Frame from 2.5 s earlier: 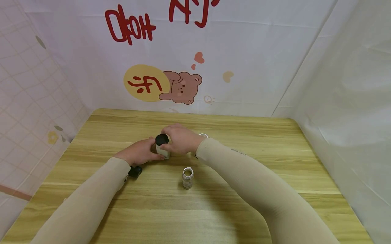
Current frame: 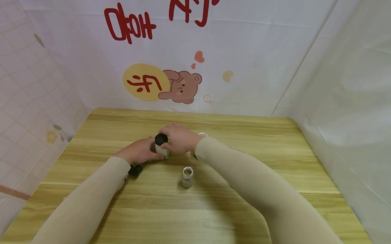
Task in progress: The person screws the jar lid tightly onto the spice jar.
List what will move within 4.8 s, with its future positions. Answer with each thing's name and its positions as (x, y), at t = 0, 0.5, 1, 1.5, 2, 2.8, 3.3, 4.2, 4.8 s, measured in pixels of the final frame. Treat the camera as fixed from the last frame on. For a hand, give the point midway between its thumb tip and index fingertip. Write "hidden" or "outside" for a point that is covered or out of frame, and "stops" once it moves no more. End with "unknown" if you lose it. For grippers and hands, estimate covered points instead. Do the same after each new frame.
left hand: (164, 151) (164, 151) (164, 151) (164, 151) (164, 151) (161, 153) (161, 153) (152, 142) (156, 132)
right hand: (160, 143) (160, 142) (160, 142) (160, 142) (162, 136) (196, 119) (216, 126) (233, 140) (238, 150)

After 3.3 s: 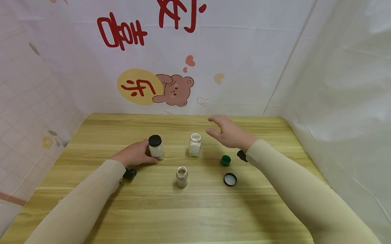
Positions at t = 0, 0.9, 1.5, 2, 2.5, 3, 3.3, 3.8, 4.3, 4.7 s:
left hand: (155, 154) (146, 144) (150, 134) (172, 135) (187, 138) (191, 140) (193, 142) (194, 144) stops
right hand: (207, 126) (224, 139) (229, 149) (232, 162) (233, 173) (232, 179) stops

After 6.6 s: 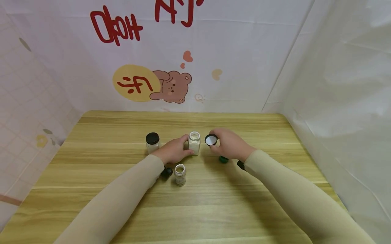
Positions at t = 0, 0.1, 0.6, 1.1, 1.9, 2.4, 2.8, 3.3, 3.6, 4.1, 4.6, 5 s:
black jar lid: (211, 140) (210, 139) (207, 137) (207, 137) (205, 134) (204, 133) (200, 133) (198, 134) (197, 135) stops
right hand: (211, 144) (209, 143) (206, 141) (206, 140) (202, 139) (199, 137) (197, 137) (194, 138) stops

